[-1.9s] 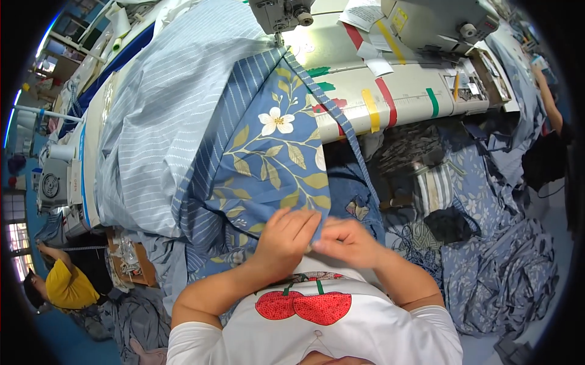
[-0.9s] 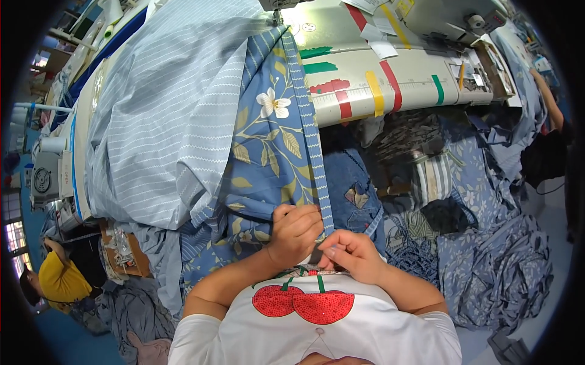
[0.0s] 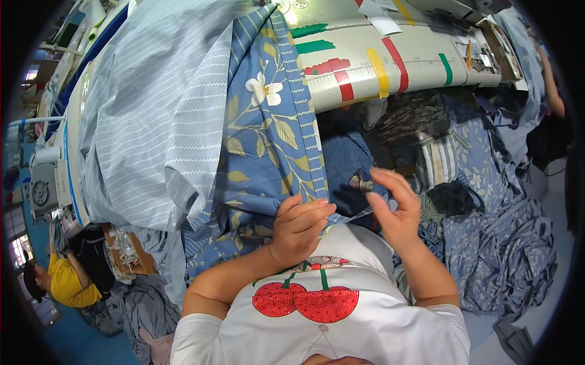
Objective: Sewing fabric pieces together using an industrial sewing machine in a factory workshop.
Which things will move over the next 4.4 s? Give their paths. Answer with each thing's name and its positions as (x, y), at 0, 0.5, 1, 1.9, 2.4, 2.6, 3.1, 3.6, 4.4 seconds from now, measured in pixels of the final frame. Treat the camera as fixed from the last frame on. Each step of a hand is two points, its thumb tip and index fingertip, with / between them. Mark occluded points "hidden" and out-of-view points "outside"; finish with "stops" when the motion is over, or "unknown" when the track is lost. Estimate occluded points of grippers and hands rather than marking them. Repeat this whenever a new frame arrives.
light blue striped fabric sheet: (157, 109) (157, 109) (169, 103) (194, 122) (205, 112) (208, 114) (223, 99) (212, 57) (187, 89)
blue floral fabric sheet: (265, 146) (267, 149) (278, 144) (198, 267) (217, 280) (225, 276) hidden hidden (266, 164)
narrow blue striped fabric strip: (304, 119) (303, 105) (303, 103) hidden hidden hidden hidden hidden (328, 83)
left hand: (315, 229)/(323, 223) (317, 234)/(323, 223) (241, 227)/(233, 222) (322, 246)/(313, 240) (187, 92)/(163, 71) (234, 16)/outside outside outside (155, 133)/(127, 110)
right hand: (362, 200)/(362, 185) (327, 195)/(320, 187) (327, 194)/(321, 187) (341, 209)/(342, 207) (344, 198)/(338, 199) (352, 206)/(345, 209) (353, 203)/(348, 202) (325, 112)/(319, 108) (301, 196)/(298, 178)

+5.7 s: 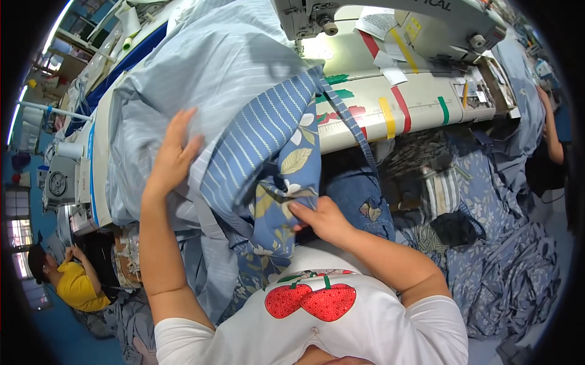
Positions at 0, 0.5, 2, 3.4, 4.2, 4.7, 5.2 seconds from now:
light blue striped fabric sheet: (206, 105) (199, 125) (197, 125) (191, 123) (239, 153) (238, 151) (246, 140)
blue floral fabric sheet: (283, 187) (293, 190) (279, 179) (277, 187) (332, 176) (243, 290) hidden
narrow blue striped fabric strip: (349, 123) (349, 123) (323, 157) (320, 146) hidden hidden hidden
left hand: (187, 135)/(177, 116) (210, 182)/(211, 160) (329, 242)/(330, 240) (180, 195)/(171, 183) (334, 264)/(328, 263) (220, 148)/(203, 125) (275, 41)/(268, 29)
right hand: (294, 208)/(291, 212) (318, 255)/(316, 255) (337, 272)/(332, 271) (336, 224)/(329, 218) (343, 235)/(340, 229) (345, 229)/(339, 227) (348, 232)/(341, 229)

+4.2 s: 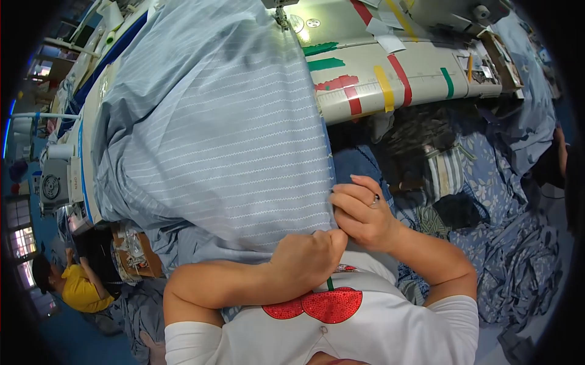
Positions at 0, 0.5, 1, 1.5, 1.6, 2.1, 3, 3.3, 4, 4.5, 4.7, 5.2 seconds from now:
light blue striped fabric sheet: (224, 132) (224, 131) (234, 118) (239, 102) (236, 96) (243, 69) (200, 116) (185, 122) (185, 103) (163, 57) (170, 116) (170, 116)
blue floral fabric sheet: (328, 155) (233, 281) hidden hidden hidden hidden (262, 210) (283, 174) (299, 185) (258, 148) (261, 150) (268, 149)
narrow blue striped fabric strip: hidden hidden hidden hidden hidden (309, 98) (338, 84) stops
left hand: (331, 253)/(324, 251) (207, 129)/(187, 106) (264, 15)/(256, 4) (275, 3)/(277, 1) outside outside (149, 170)/(144, 172) (61, 132)/(69, 135) (243, 186)/(234, 158) (124, 112)/(114, 88) (184, 129)/(175, 109) (296, 215)/(299, 199)
right hand: (341, 221)/(338, 214) (343, 213)/(337, 211) (346, 217)/(339, 213) (349, 207)/(345, 203) (346, 193)/(343, 189) (326, 107)/(317, 103) (258, 207)/(260, 200) (339, 164)/(324, 141) (307, 158)/(311, 153) (323, 226)/(314, 222) (317, 245)/(307, 238) (333, 224)/(331, 209)

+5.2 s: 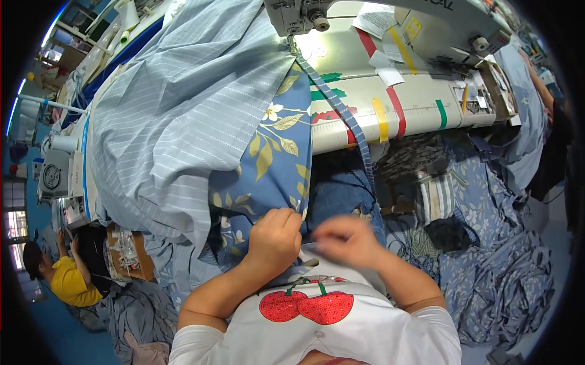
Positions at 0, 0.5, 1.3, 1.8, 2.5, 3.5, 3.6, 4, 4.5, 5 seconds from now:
light blue striped fabric sheet: (183, 123) (183, 123) (183, 123) (183, 123) (191, 126) (219, 149) (219, 150) (224, 152) (228, 145) (243, 120)
blue floral fabric sheet: (274, 169) (289, 171) (289, 171) (291, 170) (288, 176) hidden hidden hidden hidden hidden
narrow blue striped fabric strip: (350, 121) (318, 145) (317, 151) (316, 151) (316, 138) hidden hidden hidden hidden hidden
left hand: (295, 230)/(299, 216) (311, 235)/(318, 220) (315, 241)/(321, 235) (317, 243)/(324, 239) (256, 189)/(235, 173) (338, 293)/(335, 284) (338, 291)/(335, 284) (216, 144)/(196, 119) (268, 51)/(252, 33) (289, 38)/(289, 34)
right hand: (328, 241)/(327, 227) (337, 257)/(331, 250) (328, 262)/(323, 260) (347, 241)/(345, 233) (333, 223)/(326, 216) (340, 228)/(338, 220) (342, 226)/(339, 220) (337, 227)/(334, 221) (340, 224)/(337, 220) (344, 226)/(342, 220)

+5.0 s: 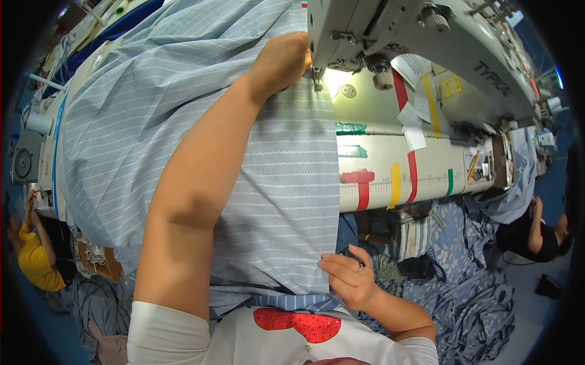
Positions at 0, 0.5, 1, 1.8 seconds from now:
light blue striped fabric sheet: (242, 164) (248, 114) (225, 126) (203, 148)
left hand: (308, 56)/(310, 51) (311, 8)/(312, 9) (288, 21)/(284, 4) (119, 198)/(123, 203)
right hand: (333, 282)/(332, 276) (340, 215)/(336, 210) (337, 189)/(331, 177) (255, 258)/(253, 257)

